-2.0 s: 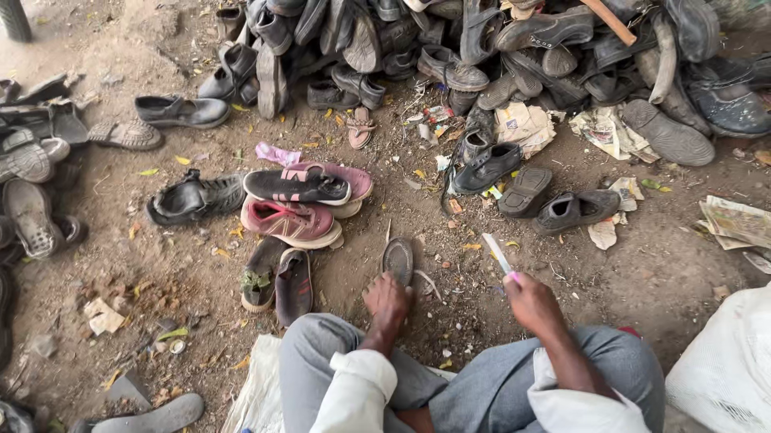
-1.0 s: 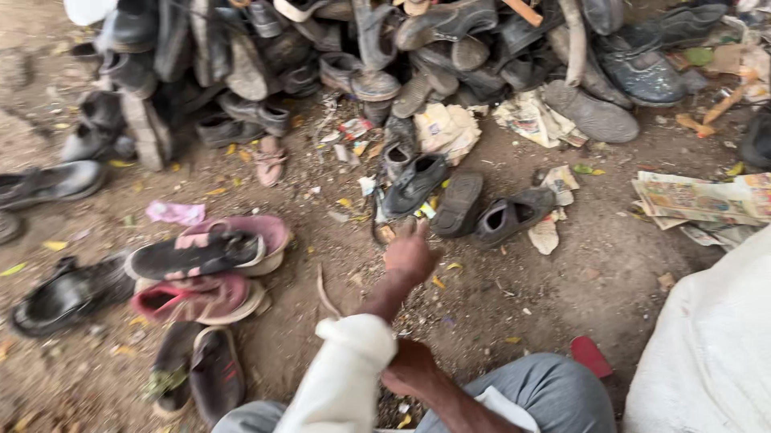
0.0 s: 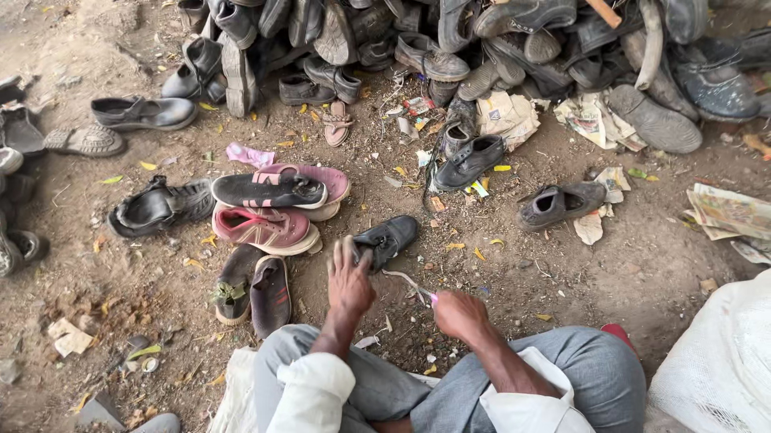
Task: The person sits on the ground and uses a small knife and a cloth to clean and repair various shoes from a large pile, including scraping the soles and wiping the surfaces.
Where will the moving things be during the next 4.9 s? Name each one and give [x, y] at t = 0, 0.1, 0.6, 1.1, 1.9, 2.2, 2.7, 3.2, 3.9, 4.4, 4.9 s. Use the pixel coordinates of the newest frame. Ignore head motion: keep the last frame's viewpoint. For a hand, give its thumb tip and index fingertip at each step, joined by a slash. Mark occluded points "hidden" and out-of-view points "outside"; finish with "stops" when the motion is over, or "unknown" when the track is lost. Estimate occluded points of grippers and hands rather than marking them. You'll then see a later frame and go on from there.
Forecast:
small knife with pink handle: [426, 293] [431, 294] [419, 280] [420, 274] [427, 294] [419, 280] [420, 282] [421, 287] [420, 300] [413, 312] [414, 306]
black lace-up shoe: [383, 242] [386, 242] [417, 243] [423, 246] [427, 252] [428, 249] [432, 251] [433, 253] [434, 261] [436, 268] [432, 259]
left hand: [357, 279]/[367, 251] [357, 275]/[372, 256] [405, 278]/[397, 268] [409, 271]/[401, 269] [402, 275]/[399, 279] [403, 274]/[403, 272] [407, 275]/[404, 275] [401, 269]/[401, 271] [400, 269]/[399, 276] stops
right hand: [439, 306]/[443, 310] [437, 302]/[442, 305] [431, 289]/[434, 294] [424, 293]/[429, 286] [435, 314]/[435, 312] [426, 298]/[426, 294] [427, 304]/[428, 296] [430, 310]/[429, 305] [420, 311]/[418, 324] [410, 322]/[405, 334] [412, 316]/[408, 332]

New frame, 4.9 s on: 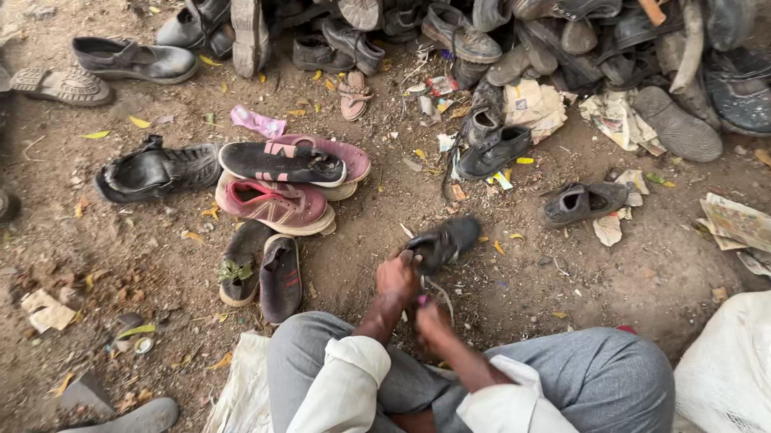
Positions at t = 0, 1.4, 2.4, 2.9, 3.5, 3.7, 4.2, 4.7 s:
small knife with pink handle: [423, 292] [432, 312] [439, 290] [442, 281] [441, 290] [440, 280] [432, 279] [427, 285]
black lace-up shoe: [442, 244] [432, 232] [426, 224] [410, 232] stops
left hand: [418, 258]/[413, 263] [446, 259]/[444, 255] [450, 255]/[448, 255] [433, 269]/[434, 263] [437, 261]/[439, 252] [436, 257]/[438, 250] [435, 246]/[439, 239] [431, 258]/[436, 245]
right hand: [421, 302]/[416, 318] [431, 323]/[425, 331] [431, 290]/[424, 296] [438, 287]/[437, 294] [439, 297]/[437, 299] [441, 297]/[439, 300] [425, 281]/[422, 288] [425, 280]/[421, 282]

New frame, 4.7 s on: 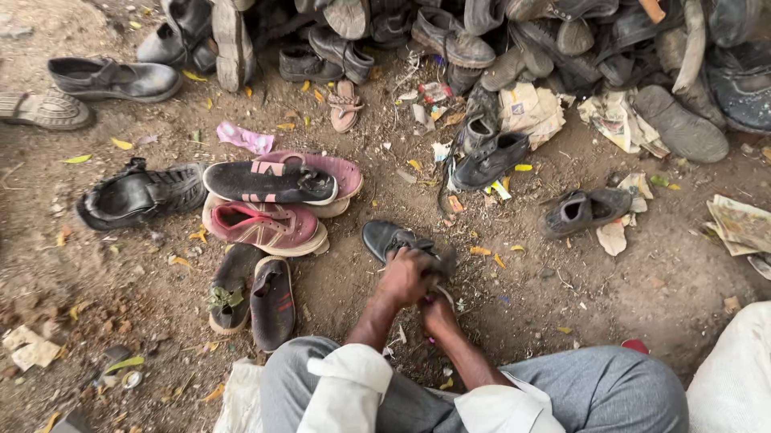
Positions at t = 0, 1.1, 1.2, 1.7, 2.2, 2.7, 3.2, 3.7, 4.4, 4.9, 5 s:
small knife with pink handle: [425, 300] hidden hidden [430, 302] [427, 303] [426, 314] [428, 330] [423, 334] [413, 373] [420, 317] [423, 315]
black lace-up shoe: [404, 248] [397, 302] [397, 299] [400, 297] [401, 291] [401, 295] [403, 294] [404, 287] [399, 288] [387, 280] [378, 275]
left hand: [428, 275]/[432, 261] [412, 282]/[411, 275] [412, 276]/[410, 275] [411, 274]/[409, 269] [415, 273]/[410, 266] [416, 273]/[410, 269] [415, 271]/[411, 271] [410, 262]/[405, 262] [402, 252]/[402, 260] [395, 260]/[392, 236] [420, 281]/[421, 271]
right hand: [423, 295]/[419, 297] [420, 282]/[422, 290] [420, 282]/[422, 292] [432, 309]/[438, 316] [425, 315]/[433, 329] [426, 322]/[432, 335] [422, 332]/[430, 348] [417, 338]/[423, 356] [410, 387]/[410, 404] [417, 328]/[427, 339] [422, 327]/[430, 337]

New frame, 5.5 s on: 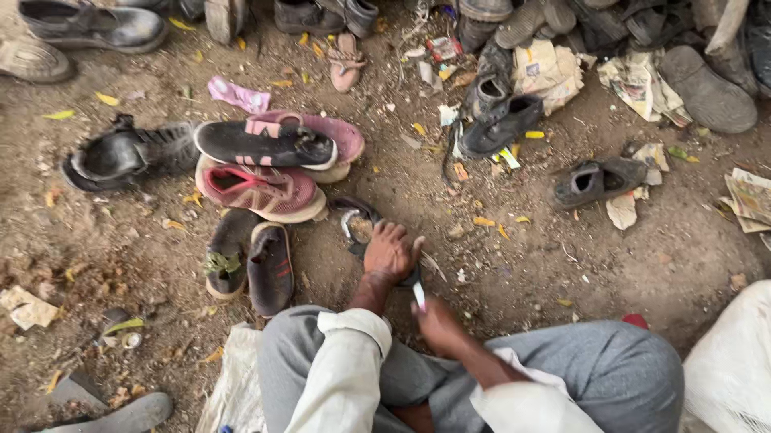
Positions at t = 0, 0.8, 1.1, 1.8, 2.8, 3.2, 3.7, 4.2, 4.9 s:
small knife with pink handle: [419, 297] [416, 295] [421, 284] [416, 259] [414, 280] [409, 291] [386, 311] [432, 295] [411, 262]
black lace-up shoe: [377, 244] [380, 247] [380, 256] [370, 261] [375, 262] [375, 257] [377, 250] [391, 245] [391, 242]
left hand: [424, 238]/[408, 242] [419, 224]/[404, 235] [429, 282]/[412, 260] [394, 237]/[386, 226] [394, 230]/[385, 231] [394, 226]/[384, 229] [387, 218]/[377, 227] [419, 242]/[373, 206] [403, 234]/[368, 206]
right hand: [416, 306]/[418, 317] [411, 301]/[411, 310] [416, 285]/[416, 294] [415, 263]/[421, 274] [413, 289]/[416, 307] [408, 302]/[412, 315] [390, 322]/[394, 341] [440, 304]/[447, 310] [409, 267]/[414, 275]

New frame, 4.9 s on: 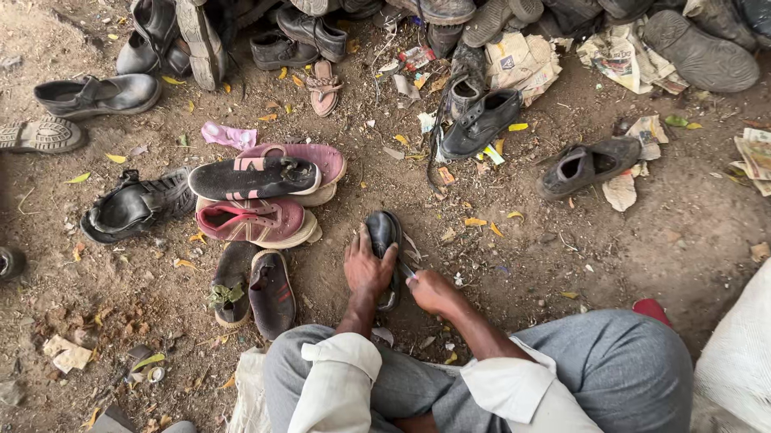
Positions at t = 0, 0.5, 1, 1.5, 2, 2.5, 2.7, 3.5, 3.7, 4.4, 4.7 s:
small knife with pink handle: [410, 273] [411, 295] [411, 300] [413, 305] [409, 316] [403, 324] [397, 318] [405, 311] [405, 318] [434, 290] [428, 298]
black lace-up shoe: [385, 256] [383, 257] [383, 266] [386, 271] [385, 275] [383, 269] [383, 270] [391, 267] [393, 266] [360, 256] [380, 275]
left hand: [396, 247]/[359, 224] [395, 250]/[363, 226] [397, 253]/[370, 227] [398, 257]/[377, 230] [398, 256]/[374, 229] [397, 254]/[375, 232] [397, 252]/[373, 231] [426, 260]/[392, 224] [428, 257]/[395, 221] [376, 241]/[361, 225] [403, 252]/[383, 235]
right hand: [408, 278]/[415, 286] [416, 306]/[421, 320] [411, 307]/[417, 319] [406, 309]/[413, 320] [406, 322]/[411, 334] [402, 335]/[409, 353] [396, 323]/[401, 344] [403, 317]/[414, 336] [401, 319]/[409, 334] [438, 309]/[438, 318] [426, 310]/[427, 318]

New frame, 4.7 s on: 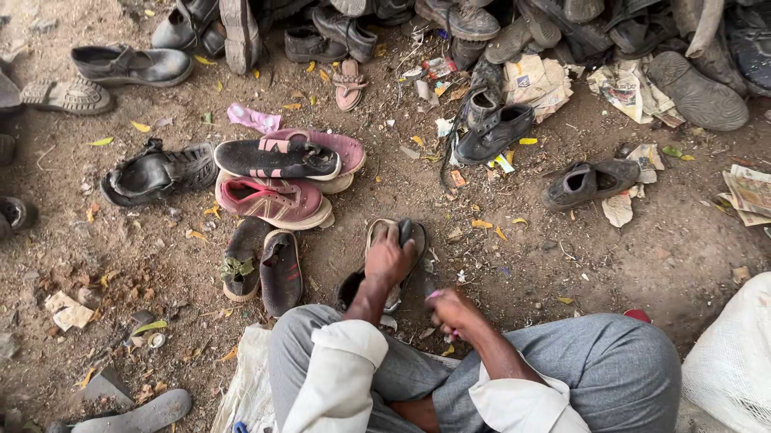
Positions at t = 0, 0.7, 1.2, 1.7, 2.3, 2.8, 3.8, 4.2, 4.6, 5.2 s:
small knife with pink handle: [430, 286] [414, 275] [417, 267] [487, 232] [473, 229] [477, 228] [478, 206] [482, 253] [455, 247] [455, 245]
black lace-up shoe: [385, 261] [268, 247] hidden hidden hidden hidden hidden hidden hidden hidden
dusty dark strap shoe: [590, 183] [590, 183] [590, 183] [590, 183] [590, 183] [590, 183] [470, 193] [442, 219] stops
left hand: [411, 240]/[391, 222] [273, 228]/[263, 197] [142, 309]/[102, 282] [403, 281]/[385, 267] outside [424, 247]/[415, 257] [455, 234]/[438, 200] [432, 245]/[422, 240] [429, 240]/[425, 233] [444, 249]/[431, 242]
right hand: [428, 298]/[427, 306] [417, 290]/[420, 293] [416, 282]/[422, 282] [488, 254]/[489, 250] [473, 244]/[477, 246] [480, 239]/[486, 242] [465, 207]/[473, 199] [484, 272]/[482, 269] [459, 261]/[465, 260] [464, 259]/[466, 255]

